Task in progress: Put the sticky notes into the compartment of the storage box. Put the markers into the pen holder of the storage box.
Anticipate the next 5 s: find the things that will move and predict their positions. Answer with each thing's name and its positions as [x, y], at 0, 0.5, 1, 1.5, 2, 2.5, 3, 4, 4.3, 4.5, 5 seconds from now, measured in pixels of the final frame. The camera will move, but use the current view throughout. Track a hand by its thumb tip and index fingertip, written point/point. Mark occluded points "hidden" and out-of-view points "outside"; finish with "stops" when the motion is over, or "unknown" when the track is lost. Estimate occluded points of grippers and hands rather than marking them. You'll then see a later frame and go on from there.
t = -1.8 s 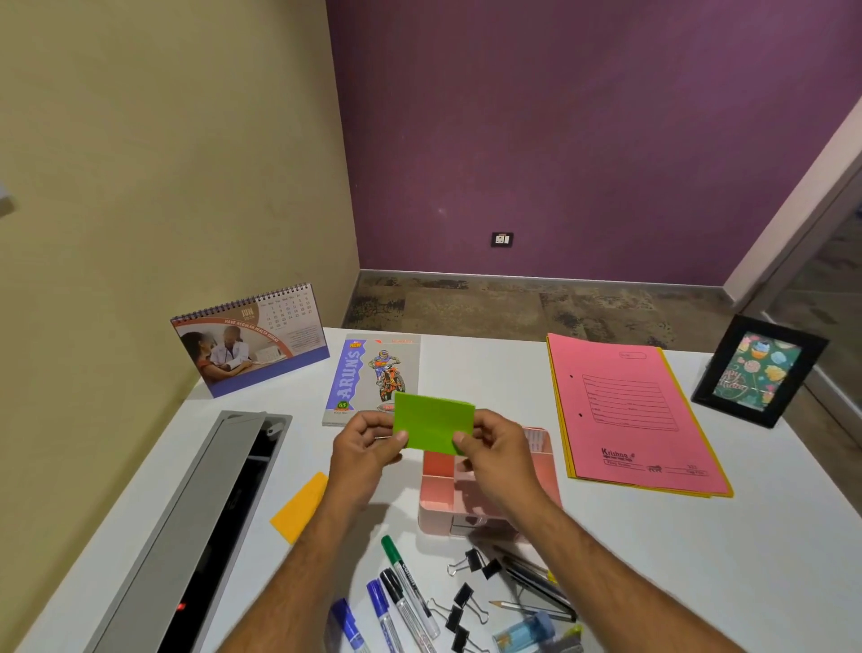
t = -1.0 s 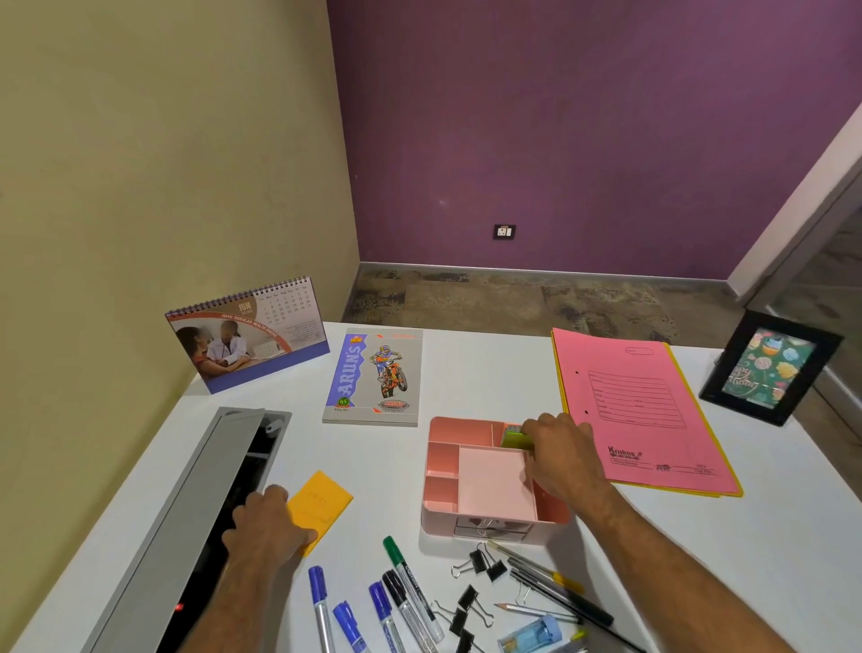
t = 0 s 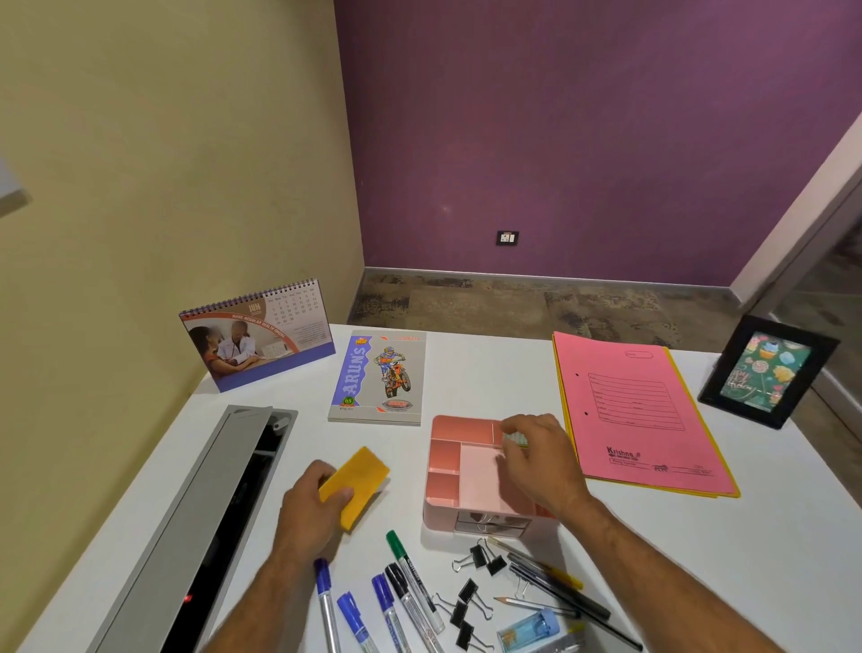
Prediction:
orange and yellow sticky note pad: [356, 485] [437, 451] [458, 426] [531, 421] [519, 439] [515, 435] [530, 443] stops
blue-capped marker: [326, 605] [326, 605] [326, 605] [326, 605] [326, 605] [326, 605] outside [506, 523] [585, 472] [571, 490] [567, 522]
blue-capped marker: [360, 630] [360, 630] [360, 630] [360, 630] [360, 630] [360, 630] [360, 630] [360, 630] [370, 648] [372, 652] [398, 626]
left hand: [348, 490]/[338, 488] [432, 459]/[422, 455] [429, 460]/[435, 439] [340, 514]/[321, 485] [350, 533]/[319, 489] [346, 528]/[321, 488] [341, 566]/[309, 569] [409, 556]/[382, 546] outside/[344, 620] [344, 641]/[344, 621] [377, 602]/[370, 596]
right hand: [508, 442]/[498, 426] [452, 446]/[447, 426] [475, 421]/[485, 391] [552, 416]/[538, 402] [544, 449]/[522, 437] [539, 450]/[527, 436] [528, 457]/[522, 440] [483, 482]/[489, 469] [564, 464]/[583, 425] [559, 483]/[562, 454] [540, 493]/[545, 477]

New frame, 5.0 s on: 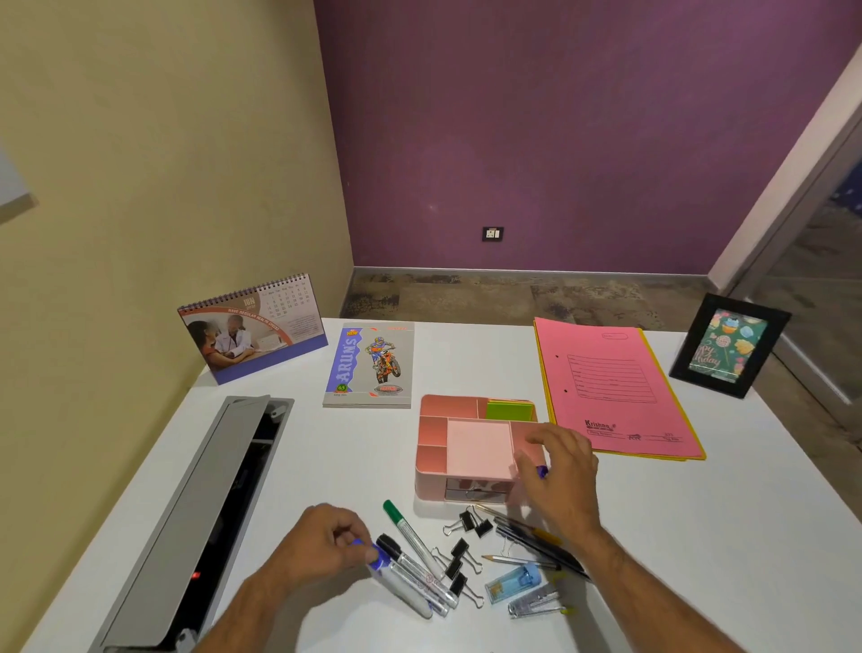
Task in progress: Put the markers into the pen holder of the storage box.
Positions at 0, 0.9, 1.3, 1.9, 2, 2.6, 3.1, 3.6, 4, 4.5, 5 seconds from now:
blue-capped marker: [395, 582] [501, 444] [542, 442] [524, 468] stops
dark blue-capped marker: [411, 583] [411, 583] [408, 584] [413, 588] [417, 578] [438, 513] [524, 430] [541, 454] [542, 467] [544, 459] [544, 459]
black-capped marker: [418, 571] [418, 571] [418, 571] [418, 571] [418, 571] [418, 571] [421, 559] [425, 564] [435, 537] [453, 502] [549, 438]
left hand: [374, 559]/[367, 554] [410, 532]/[386, 527] [389, 587]/[365, 560] [389, 570]/[382, 555] [389, 565]/[383, 557] [433, 485]/[432, 486] [385, 564]/[389, 538] [389, 556]/[387, 546] [395, 525]/[395, 540] [440, 477]/[442, 498] [381, 556]/[393, 507]
right hand: [520, 456]/[524, 442] [511, 442]/[517, 403] [545, 439]/[547, 415] [512, 462]/[526, 451] [507, 459]/[521, 445] [420, 515]/[427, 454] [521, 428]/[527, 392] [537, 453]/[530, 438] [521, 453]/[524, 438] [446, 508]/[439, 456] [543, 425]/[552, 393]

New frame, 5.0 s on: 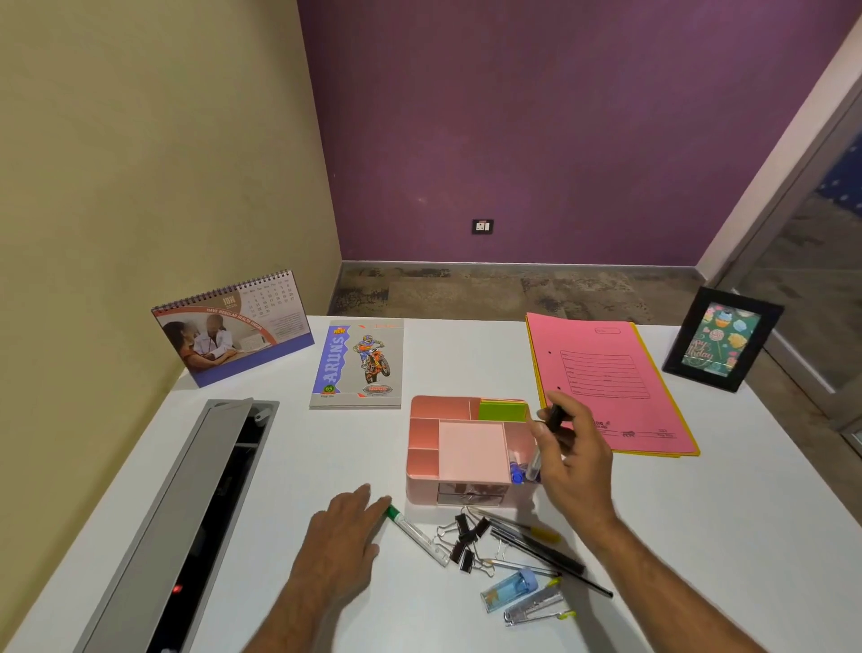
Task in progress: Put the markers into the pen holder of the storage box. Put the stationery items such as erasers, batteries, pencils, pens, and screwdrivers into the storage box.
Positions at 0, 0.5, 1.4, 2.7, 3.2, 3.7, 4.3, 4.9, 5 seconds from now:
black-capped marker: [544, 442] [539, 458] [530, 471] stops
green-capped marker: [418, 535] [418, 551] [464, 475] [523, 457] stops
light blue eraser case: [509, 588] [509, 588] [509, 588] [509, 588] [509, 588] [503, 586] [492, 538] [412, 449] [419, 458]
left hand: [372, 564]/[383, 513] [377, 570]/[379, 551] [479, 473]/[466, 465] [388, 557]/[359, 507] [391, 548]/[359, 523] [408, 575]/[394, 549] [479, 560]/[490, 519] [428, 464]/[422, 436] [428, 467]/[424, 442]
right hand: [538, 428]/[547, 395] [527, 466]/[527, 443] [460, 494]/[461, 432] [530, 442]/[526, 437] [531, 547]/[530, 534] [521, 587]/[515, 576] [476, 548]/[486, 519] [556, 630]/[539, 595] [556, 616]/[543, 593]

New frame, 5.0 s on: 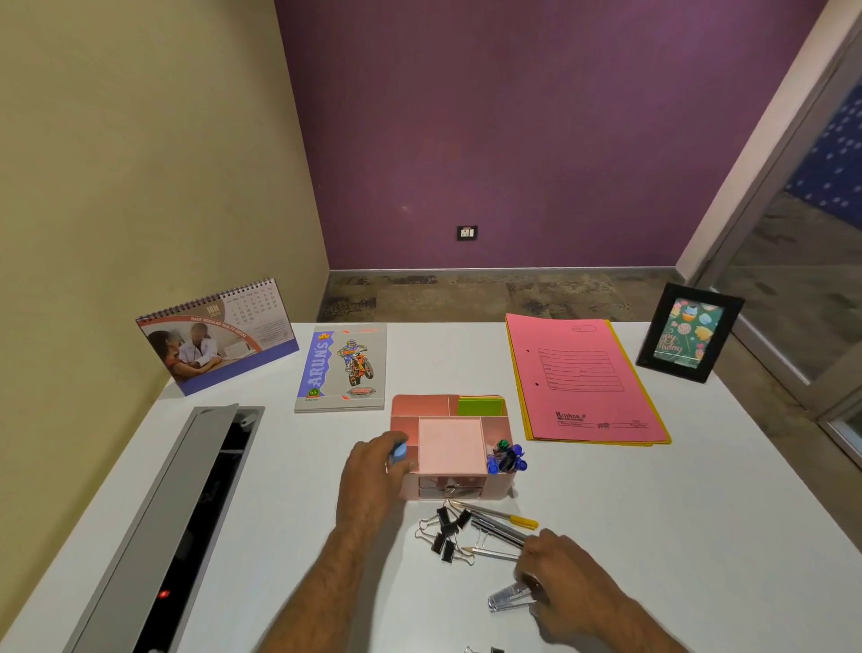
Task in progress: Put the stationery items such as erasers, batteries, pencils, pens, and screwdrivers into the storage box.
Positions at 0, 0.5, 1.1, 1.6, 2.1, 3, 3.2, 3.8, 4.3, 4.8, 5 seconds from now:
metal stapler with yellow trim: [512, 596] [513, 572] [484, 491] [407, 422] [401, 422] stops
short silver pencil: [494, 553] [494, 553] [494, 553] [494, 553] [494, 553] [494, 553] [489, 546] [481, 521] [471, 479] [409, 388] [410, 401]
long black pencil: [500, 536] [500, 536] [500, 536] [500, 536] [500, 536] [500, 536] [500, 536] [500, 536] [500, 536] [510, 515] [513, 515]
left hand: [407, 461]/[403, 438] [405, 458]/[414, 448] [475, 510]/[486, 472] [418, 432]/[416, 407] [409, 423]/[402, 405] [405, 427]/[404, 424] [405, 425]/[404, 423] [461, 463]/[453, 453] [460, 467]/[460, 459] [403, 379]/[401, 378] [409, 388]/[409, 388]
right hand: [532, 598]/[520, 578] [518, 583]/[509, 565] [457, 504]/[481, 452] [515, 613]/[493, 588] [508, 600]/[502, 597] [505, 600]/[500, 601] [503, 585]/[497, 573] [496, 541]/[493, 542] [478, 503]/[477, 487] [500, 553]/[511, 545] [500, 552]/[511, 556]

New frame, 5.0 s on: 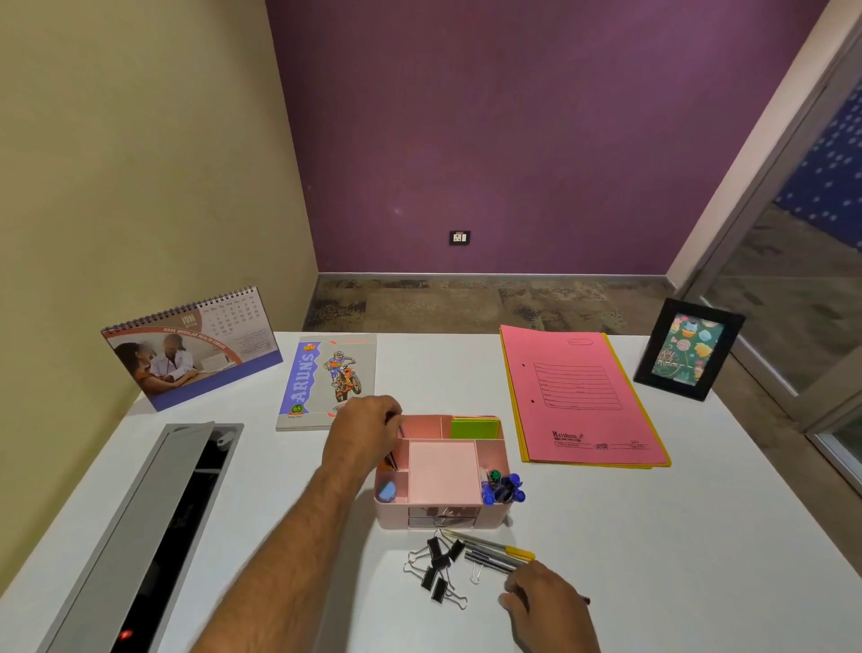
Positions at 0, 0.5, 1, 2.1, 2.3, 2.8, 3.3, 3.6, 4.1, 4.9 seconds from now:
long black pencil: [516, 574] [516, 580] [493, 524] [403, 402] [395, 409] [388, 413] [380, 417] stops
dark grey pen: [496, 555] [496, 555] [496, 555] [513, 568] [514, 568] [517, 524] [492, 452] [462, 414] [405, 404] [403, 428]
left hand: [399, 411]/[399, 410] [396, 429]/[395, 427] [437, 432]/[438, 430] [386, 368]/[384, 370] [393, 379]/[388, 380] [386, 398]/[376, 380] [487, 468]/[496, 450] [475, 432]/[475, 401] [403, 401]/[402, 396] [398, 414]/[396, 412]
right hand: [495, 589]/[507, 595] [505, 581]/[506, 578] [505, 538]/[491, 529] [544, 608]/[544, 591] [547, 603]/[546, 592] [521, 529]/[523, 516] [487, 457]/[497, 445] [527, 474]/[538, 472] [527, 569]/[528, 536] [530, 568]/[528, 565]

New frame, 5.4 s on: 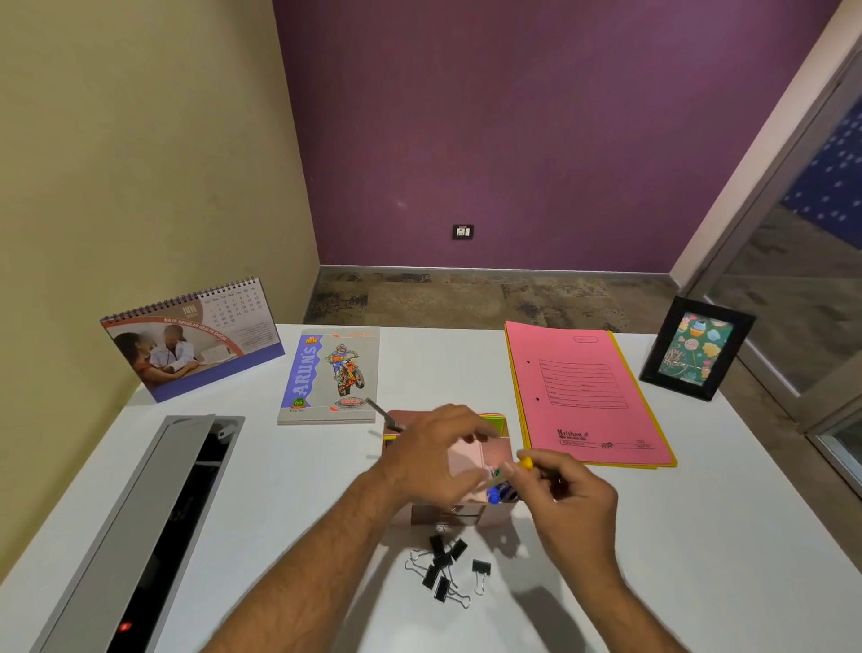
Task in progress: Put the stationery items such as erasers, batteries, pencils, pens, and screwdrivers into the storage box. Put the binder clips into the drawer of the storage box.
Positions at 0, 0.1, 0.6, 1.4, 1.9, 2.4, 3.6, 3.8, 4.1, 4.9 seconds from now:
yellow-capped pen: [508, 470] [499, 460] [431, 377] [415, 403] [406, 417] [396, 432] stops
clear storage box drawer: [447, 513] [447, 513] [447, 513] [447, 513] [447, 513] [447, 513] [446, 517] [447, 526] [447, 534] [447, 522]
left hand: [478, 467]/[494, 436] [494, 466]/[507, 443] [447, 384]/[436, 364] [423, 408]/[420, 401] [418, 425]/[410, 399] [443, 495]/[437, 501] [450, 506]/[466, 522] [452, 519]/[467, 535] [458, 547]/[464, 561] outside/[482, 580]
right hand: [508, 474]/[515, 461] [501, 456]/[508, 448] [535, 530]/[541, 502] [535, 574]/[563, 552] [537, 574]/[562, 559] [527, 580]/[574, 546] [524, 591]/[576, 540] stops

